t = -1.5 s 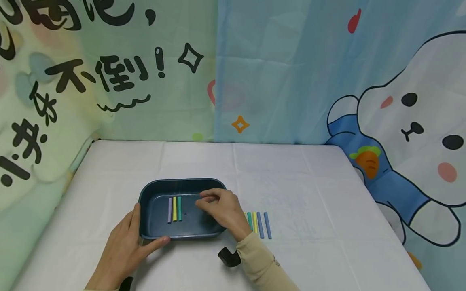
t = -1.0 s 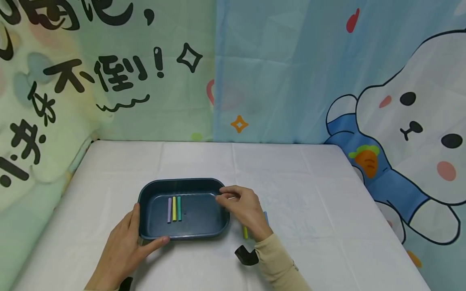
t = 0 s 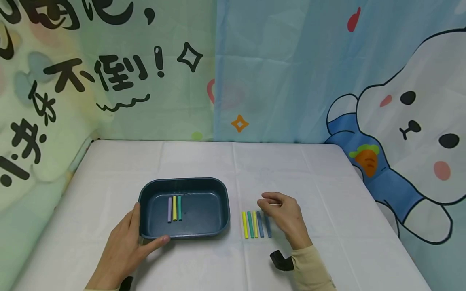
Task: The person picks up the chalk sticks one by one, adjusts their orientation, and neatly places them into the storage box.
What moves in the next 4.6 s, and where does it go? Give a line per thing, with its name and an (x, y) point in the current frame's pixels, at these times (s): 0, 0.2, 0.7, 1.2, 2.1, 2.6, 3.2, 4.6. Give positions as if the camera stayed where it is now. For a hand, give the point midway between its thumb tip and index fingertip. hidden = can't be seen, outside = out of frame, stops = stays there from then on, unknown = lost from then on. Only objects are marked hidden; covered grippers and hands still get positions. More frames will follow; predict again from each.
blue chalk stick: (267, 225) (267, 225) (267, 225) (266, 224) (267, 221) (264, 214) (251, 206) (217, 197)
right hand: (274, 195) (279, 199) (282, 210) (280, 213) (280, 209) (278, 202) (267, 194) (236, 186)

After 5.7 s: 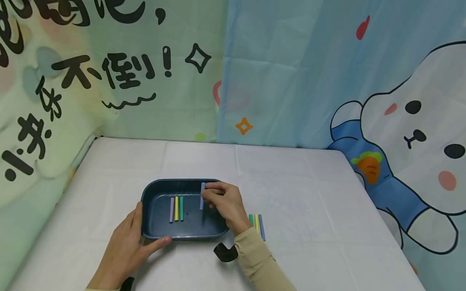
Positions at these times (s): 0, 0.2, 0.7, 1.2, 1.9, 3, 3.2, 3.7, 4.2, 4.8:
blue chalk stick: (202, 196) (199, 197) (192, 197) (188, 201) (186, 208) stops
right hand: (220, 187) (218, 187) (211, 188) (207, 192) (204, 199) (209, 197) (211, 196) (224, 190) (237, 189) (251, 194)

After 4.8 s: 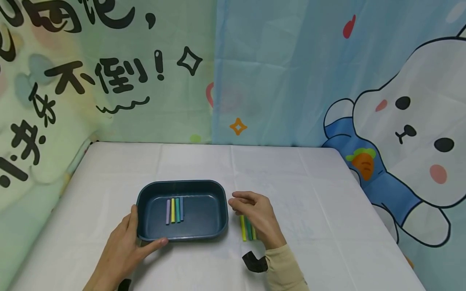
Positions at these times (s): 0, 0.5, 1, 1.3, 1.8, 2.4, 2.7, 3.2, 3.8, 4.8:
blue chalk stick: (258, 226) (258, 226) (258, 226) (258, 226) (258, 226) (258, 226) (259, 226) (258, 224) (255, 217) (231, 199)
right hand: (246, 193) (261, 198) (270, 204) (273, 207) (272, 212) (271, 215) (272, 215) (272, 211) (269, 205) (248, 189)

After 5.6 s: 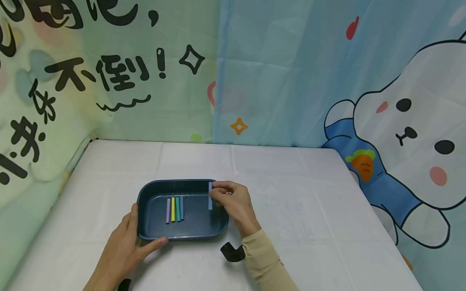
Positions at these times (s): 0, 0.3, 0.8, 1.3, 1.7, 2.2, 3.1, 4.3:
blue chalk stick: (210, 196) (204, 197) (196, 196) (192, 198) (189, 200) (187, 204) (186, 209) (186, 209)
right hand: (228, 186) (222, 186) (215, 186) (210, 188) (208, 190) (206, 195) (205, 200) (212, 191)

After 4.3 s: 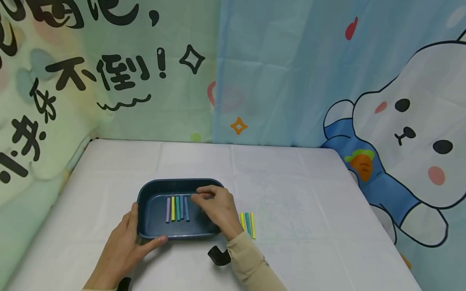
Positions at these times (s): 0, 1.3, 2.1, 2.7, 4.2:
right hand: (212, 190) (252, 192) (266, 200) (268, 209) (267, 208)

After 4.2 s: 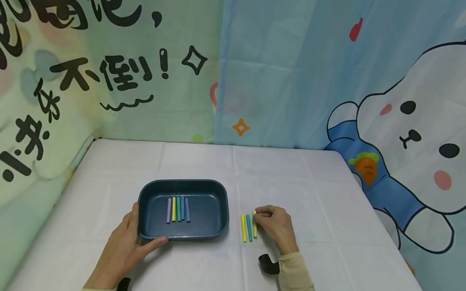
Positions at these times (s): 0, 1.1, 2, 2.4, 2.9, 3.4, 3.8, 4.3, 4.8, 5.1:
yellow chalk stick: (255, 224) (243, 206) (218, 201) (208, 199) (198, 200) (193, 202) (193, 207) stops
right hand: (269, 210) (258, 192) (235, 187) (225, 186) (217, 187) (212, 190) (212, 194) stops

